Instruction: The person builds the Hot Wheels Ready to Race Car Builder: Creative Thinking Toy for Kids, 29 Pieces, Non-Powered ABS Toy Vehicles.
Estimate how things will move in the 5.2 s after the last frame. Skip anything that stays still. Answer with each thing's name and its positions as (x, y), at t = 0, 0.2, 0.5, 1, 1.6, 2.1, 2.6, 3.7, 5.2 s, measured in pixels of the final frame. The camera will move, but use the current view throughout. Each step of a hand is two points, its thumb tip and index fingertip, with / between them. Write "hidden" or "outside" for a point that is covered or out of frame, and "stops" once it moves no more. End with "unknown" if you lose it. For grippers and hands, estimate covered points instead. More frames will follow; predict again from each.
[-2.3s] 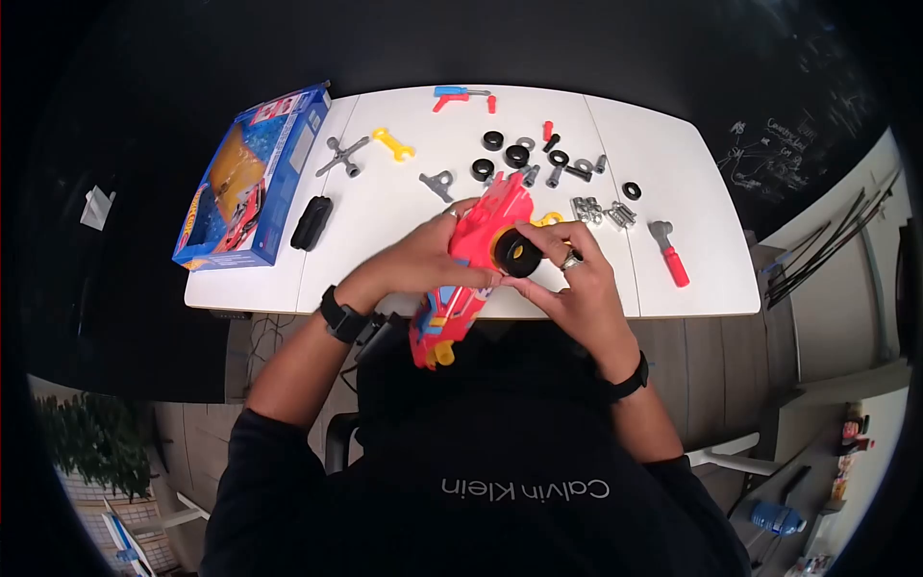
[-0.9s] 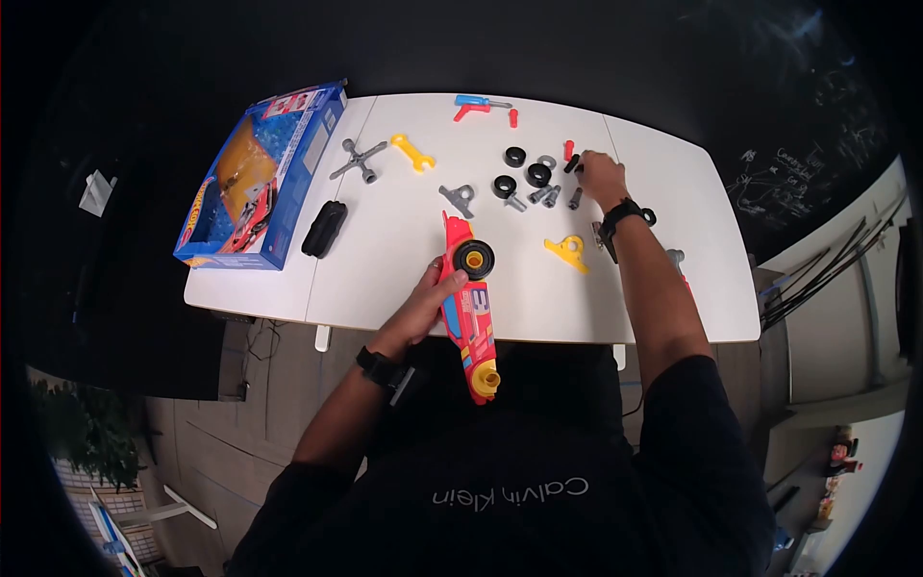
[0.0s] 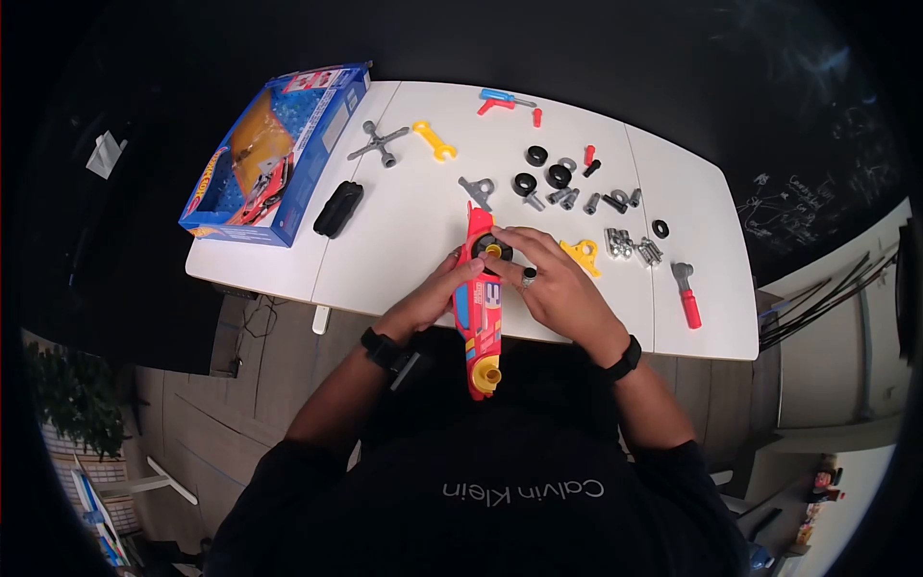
red and yellow toy car body: (480, 303) (480, 304) (474, 306) (484, 305) (484, 318) (483, 319) (481, 317) (503, 313) (504, 316)
black toy tire: (490, 252) (490, 255) (486, 256) (498, 258) (504, 272) (503, 270) (495, 268) (517, 266) (516, 268)
black wheel hub ring: (492, 251) (492, 254) (488, 255) (502, 257) (509, 273) (508, 271) (496, 268) (518, 266) hidden
black toy bolt: (614, 203) (614, 203) (614, 203) (614, 203) (614, 203) (614, 203) (614, 203) (538, 262) hidden
left hand: (480, 257)/(488, 248) (475, 252)/(487, 246) (463, 240)/(492, 250) (484, 251)/(495, 252) (495, 270)/(497, 253) (495, 270)/(499, 256) (486, 268)/(487, 258) (512, 269)/(510, 262) (512, 271)/(508, 263)
right hand: (519, 274)/(488, 257) (524, 273)/(485, 254) (515, 275)/(481, 258) (516, 256)/(507, 245) (523, 246)/(531, 268) (518, 263)/(520, 258) (623, 234)/(627, 231) (552, 268)/(544, 257) (547, 271)/(524, 263)

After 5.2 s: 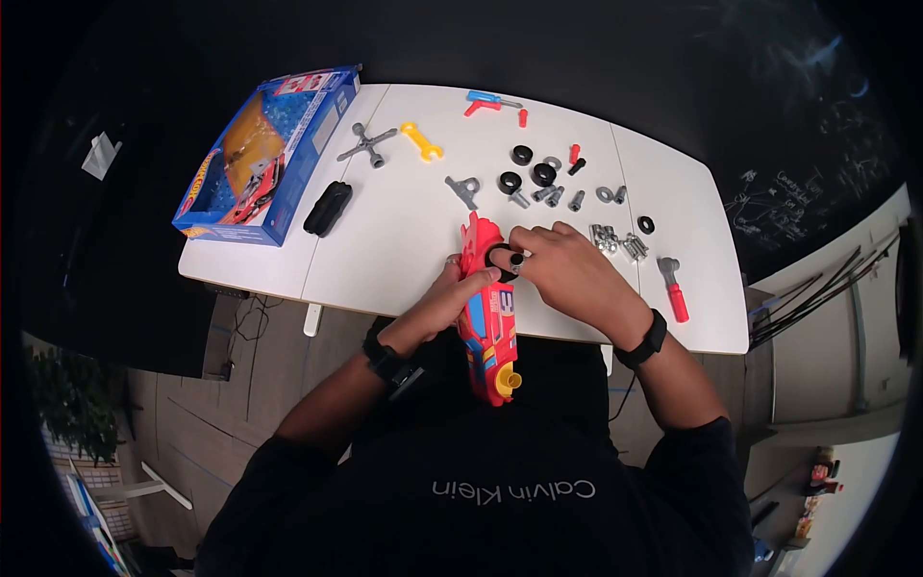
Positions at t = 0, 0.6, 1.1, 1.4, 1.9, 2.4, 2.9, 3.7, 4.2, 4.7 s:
red and yellow toy car body: (489, 310) (487, 310) (491, 311) (479, 299) (452, 296) (437, 320) (437, 306) (440, 301) stops
black toy tire: (500, 263) (498, 260) (503, 261) (453, 262) (406, 275) (397, 274) (388, 273) (395, 269) stops
black toy tire: (544, 175) (544, 175) (544, 175) (544, 175) (544, 175) (544, 173) (412, 259) (434, 259) stops
black wheel hub ring: (646, 225) (646, 225) (646, 225) (646, 225) (646, 225) (646, 225) (646, 225) (646, 225) (648, 214) (650, 203)
left hand: (496, 265)/(493, 258) (493, 262)/(489, 259) (501, 267)/(497, 263) (433, 268)/(474, 243) (393, 235)/(426, 226) (378, 258)/(427, 258) (391, 259)/(408, 244) (402, 265)/(411, 238) stops
right hand: (529, 264)/(507, 256) (521, 261)/(497, 251) (527, 266)/(507, 243) (515, 279)/(504, 266) (497, 295)/(499, 295) (546, 182)/(549, 175) (417, 283)/(418, 256) (543, 172)/(547, 164) (630, 191)/(642, 180) (644, 212)/(655, 197)

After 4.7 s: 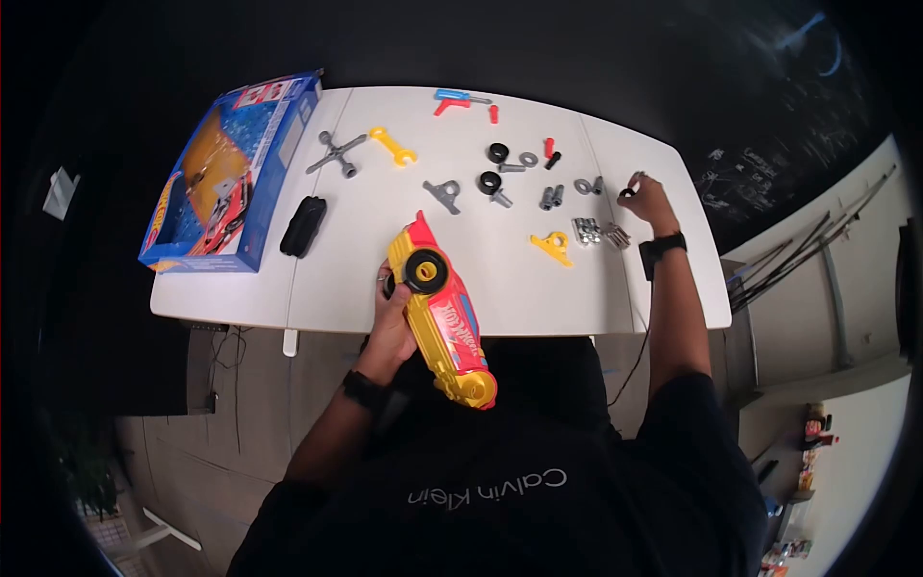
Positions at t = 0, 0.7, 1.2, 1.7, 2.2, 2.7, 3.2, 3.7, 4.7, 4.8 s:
black toy tire: (425, 271) (415, 269) (418, 271) (428, 269) (430, 273) (432, 271) (439, 273) (447, 278) stops
black wheel hub ring: (629, 192) (417, 268) (424, 267) (429, 266) (432, 273) (435, 268) (444, 269) (453, 275) stops
black toy bolt: (552, 160) (552, 160) (552, 160) (552, 160) (554, 161) (553, 164) (457, 270) stops
left hand: (401, 283)/(403, 252) (395, 277)/(406, 247) (413, 278)/(396, 246) (411, 280)/(399, 252) (405, 283)/(401, 248) (411, 282)/(402, 252) (422, 281)/(404, 252) (432, 288)/(406, 251) (436, 281)/(407, 251) (437, 282)/(410, 252)
right hand: (622, 200)/(631, 185) (435, 296)/(408, 256) (434, 324)/(418, 260) (533, 193)/(540, 180) (568, 159)/(560, 148) (559, 161)/(556, 150) (473, 275)/(461, 256) (459, 276)/(487, 265) (467, 284)/(466, 262) (466, 285)/(463, 260)

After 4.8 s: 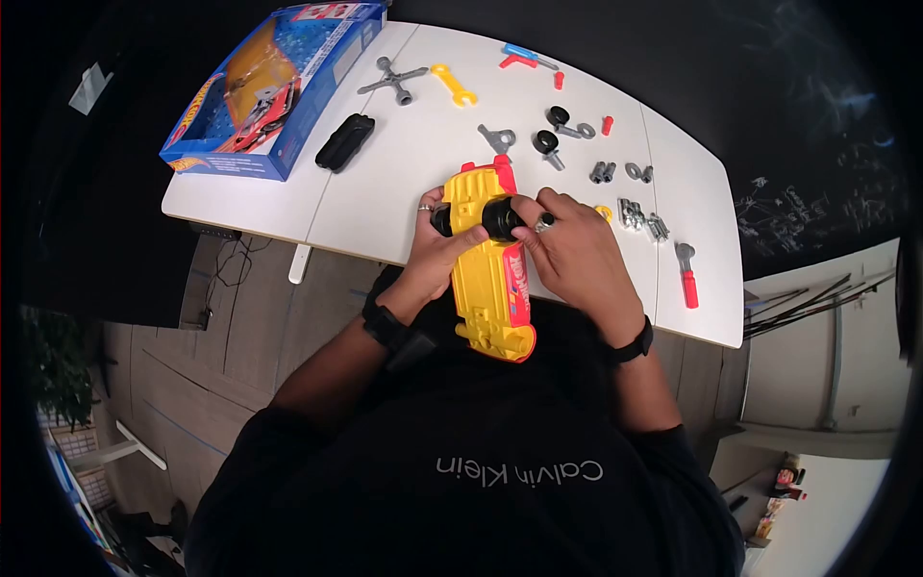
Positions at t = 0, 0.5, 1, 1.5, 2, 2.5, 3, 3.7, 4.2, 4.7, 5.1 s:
red and yellow toy car body: (489, 263) (488, 266) (483, 243) (528, 220) (534, 227) (526, 224) (523, 215) stops
black toy tire: (443, 219) (443, 222) (419, 223) (475, 231) hidden hidden hidden hidden hidden hidden hidden
black toy tire: (500, 219) (507, 223) (467, 202) (475, 198) hidden hidden hidden (477, 185) stops
black toy tire: (544, 141) (544, 141) (544, 141) (544, 141) (544, 141) (544, 139) (593, 149) (589, 233) (581, 231) stops
black wheel hub ring: (504, 213) (487, 207) (469, 201) (475, 198) hidden hidden hidden hidden (482, 191) stops
black toy bolt: (507, 213) (489, 206) (474, 200) (484, 197) hidden hidden hidden hidden hidden hidden hidden
gray wheel hub ring: (633, 170) (633, 170) (633, 170) (633, 170) (633, 170) (633, 170) (633, 170) (633, 170) (635, 165) (604, 231) (595, 230)
left hand: (483, 222)/(456, 188) (495, 231)/(453, 191) (459, 220)/(425, 185) (494, 240)/(439, 145) (539, 266)/(554, 206) (535, 251)/(545, 201) (539, 247)/(540, 192) (575, 266)/(574, 197) (593, 249)/(578, 204) (585, 249)/(566, 208) (584, 250)/(563, 206)
right hand: (519, 227)/(521, 202) (520, 224)/(524, 211) (496, 313)/(519, 277) (571, 266)/(585, 226) (568, 265)/(576, 221) (550, 137)/(559, 122) (606, 168)/(604, 135) (606, 253)/(604, 227) (631, 173)/(632, 159) (610, 248)/(603, 215) (604, 240)/(596, 217)

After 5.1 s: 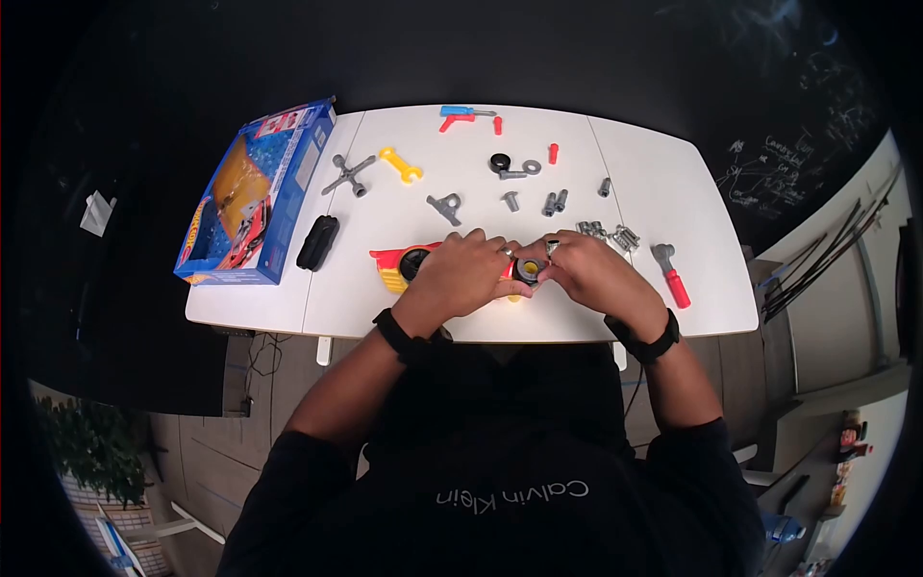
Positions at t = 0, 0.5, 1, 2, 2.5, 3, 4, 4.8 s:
gray toy bolt: (561, 201) (561, 201) (561, 202) (545, 253) (531, 262) (531, 267) stops
right hand: (542, 275)/(528, 256) (509, 276)/(549, 270) (550, 214)/(566, 208) (568, 247)/(559, 236) (548, 260)/(539, 258) (545, 266)/(563, 259) (542, 260)/(549, 252) (551, 278)/(542, 272)

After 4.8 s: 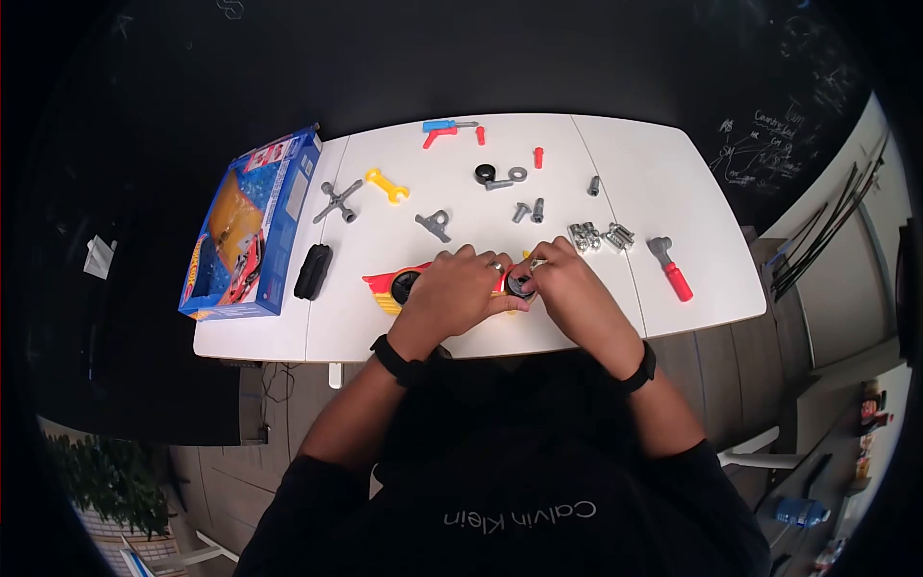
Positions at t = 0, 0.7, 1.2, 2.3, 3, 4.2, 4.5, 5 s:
red and yellow toy car body: (450, 287) (454, 286) (397, 298) (435, 345) (430, 346) (438, 348) stops
black toy tire: hidden hidden (433, 370) (450, 395) (434, 398) (447, 396) stops
black toy tire: (405, 287) (404, 286) (376, 361) hidden hidden hidden hidden hidden
black toy tire: (521, 283) (518, 278) (327, 243) (383, 293) (394, 293) stops
black toy tire: (485, 172) (485, 172) (485, 172) (386, 273) (410, 280) (412, 281) (410, 289) (426, 283)
black wheel hub ring: hidden hidden (434, 372) (451, 395) (434, 399) (448, 395) (442, 400) (443, 401)
black toy bolt: hidden hidden (436, 375) (453, 398) (435, 402) (450, 398) (442, 402) (443, 404)
gray wheel hub ring: (516, 175) (516, 175) (516, 175) (516, 175) (520, 169) (412, 279) (420, 280) (430, 281)
left hand: (525, 306)/(500, 267) (491, 307)/(493, 260) (367, 258)/(344, 218) (374, 296)/(421, 287) (383, 290)/(431, 302) (410, 289)/(422, 281) (399, 289)/(429, 288) (401, 290)/(425, 292)
right hand: (541, 287)/(530, 282) (543, 243)/(551, 228) (512, 171)/(516, 154) (397, 291)/(380, 254) (519, 174)/(511, 158) (417, 288)/(413, 265) (399, 283)/(417, 279) (530, 219)/(547, 203)

